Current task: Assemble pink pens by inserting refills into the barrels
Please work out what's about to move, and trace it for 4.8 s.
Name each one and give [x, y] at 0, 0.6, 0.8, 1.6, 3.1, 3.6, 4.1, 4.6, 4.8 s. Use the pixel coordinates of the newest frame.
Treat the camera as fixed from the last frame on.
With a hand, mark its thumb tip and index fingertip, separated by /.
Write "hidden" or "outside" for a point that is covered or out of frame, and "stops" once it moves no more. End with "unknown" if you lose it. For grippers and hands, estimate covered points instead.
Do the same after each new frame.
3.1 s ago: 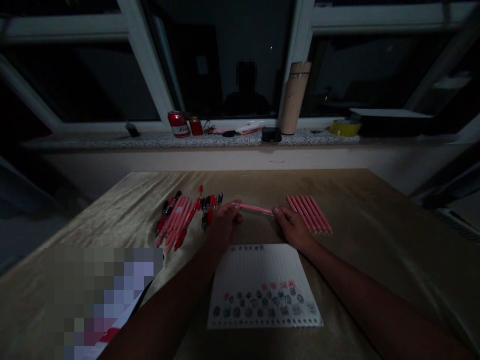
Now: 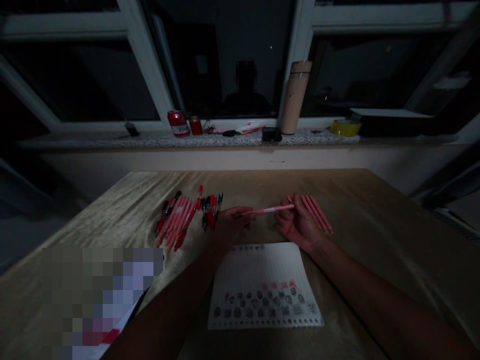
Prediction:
pink pen: [267, 210] [267, 210] [267, 210] [268, 208] [285, 227] stops
left hand: [255, 215]/[253, 211] [256, 216]/[252, 213] [255, 215]/[252, 213] [240, 206]/[247, 210] [258, 235]/[256, 237] stops
right hand: [293, 195]/[287, 205] [294, 195]/[288, 207] [292, 195]/[283, 205] [296, 195]/[287, 202] [267, 236]/[275, 237] [268, 237]/[275, 237] stops

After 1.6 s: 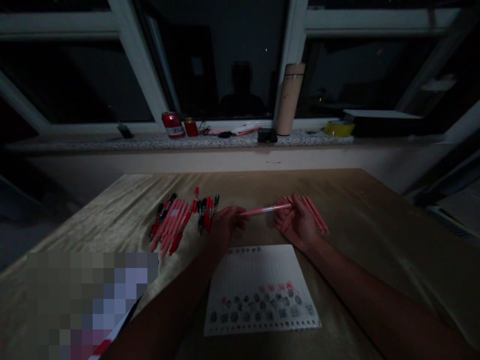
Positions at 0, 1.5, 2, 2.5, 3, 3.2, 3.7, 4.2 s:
pink pen: [265, 210] [282, 228] [281, 229] [282, 228] [279, 229] [280, 228] [283, 223] [272, 220]
left hand: [236, 208]/[244, 212] [255, 237]/[253, 239] [253, 236]/[252, 238] [253, 235]/[252, 238] [253, 236]/[252, 237] [253, 236]/[252, 237] [261, 235]/[262, 238] [257, 233]/[254, 236]
right hand: [292, 196]/[283, 204] [264, 238]/[271, 239] [265, 239]/[272, 239] [266, 239]/[273, 238] [266, 239]/[272, 239] [267, 240]/[273, 239] [263, 219]/[270, 230] [301, 194]/[278, 216]

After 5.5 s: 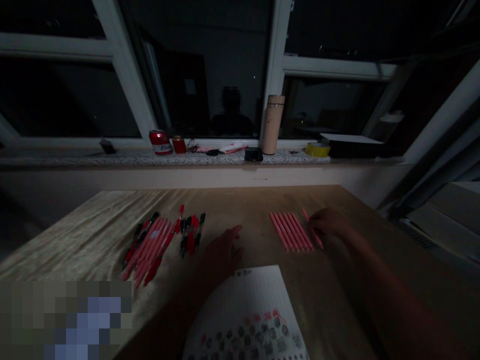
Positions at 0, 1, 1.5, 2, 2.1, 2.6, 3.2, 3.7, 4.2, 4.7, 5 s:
left hand: [239, 249]/[241, 230] [238, 250]/[243, 235] [239, 252]/[244, 244] [241, 253]/[245, 247] [241, 253]/[245, 248] [237, 255]/[241, 251] [188, 245]/[189, 242] [163, 248]/[150, 246] [166, 248]/[150, 252] [164, 246]/[148, 256] [158, 236]/[144, 247]
right hand: [312, 224]/[313, 231] [306, 227]/[307, 233] [300, 216]/[302, 220] [279, 219]/[275, 219] [269, 230]/[265, 228] [254, 259]/[249, 262] stops

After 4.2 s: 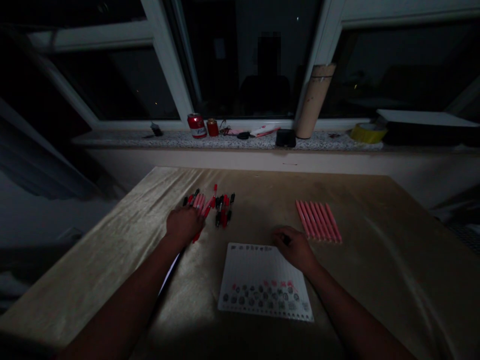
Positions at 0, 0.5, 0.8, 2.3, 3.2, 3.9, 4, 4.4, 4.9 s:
pink pen: hidden hidden [195, 209] [264, 223] [269, 228] [267, 228] [266, 227] [274, 227] [281, 233]
left hand: [205, 217]/[194, 218] [204, 216]/[192, 221] [200, 209]/[190, 215] [253, 224]/[248, 228] [253, 223]/[249, 225] [253, 233]/[251, 226] [250, 233]/[249, 226] [253, 235]/[253, 230] [260, 241]/[261, 236]
right hand: [277, 236]/[273, 237] [277, 237]/[273, 237] [277, 237]/[273, 238] [282, 225]/[281, 229] [291, 227]/[290, 229] [286, 231]/[286, 226] [287, 231]/[286, 227] [302, 218]/[292, 222] [310, 221]/[293, 230]

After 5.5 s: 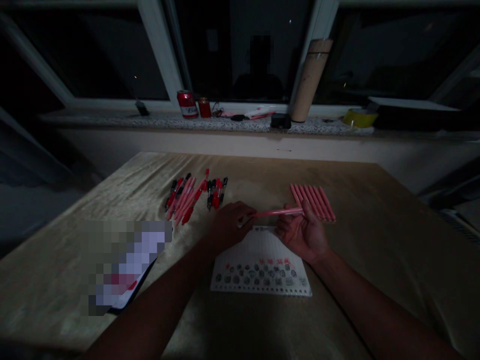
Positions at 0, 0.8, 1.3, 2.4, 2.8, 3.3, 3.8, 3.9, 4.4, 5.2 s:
pink pen: [276, 212] [276, 211] [278, 211] [262, 203] [262, 201] [258, 199] stops
left hand: [255, 219]/[255, 216] [254, 218]/[255, 214] [253, 217]/[255, 213] [260, 204]/[253, 205] [258, 202]/[253, 200] [248, 197]/[247, 202] [250, 198]/[249, 204] [249, 198]/[249, 203] [249, 197]/[246, 206] [248, 196]/[245, 207]
right hand: [302, 202]/[291, 208] [301, 203]/[292, 209] [304, 200]/[290, 207] [262, 206]/[263, 211] [265, 205]/[261, 206] [268, 205]/[265, 204] [266, 206]/[261, 202] stops

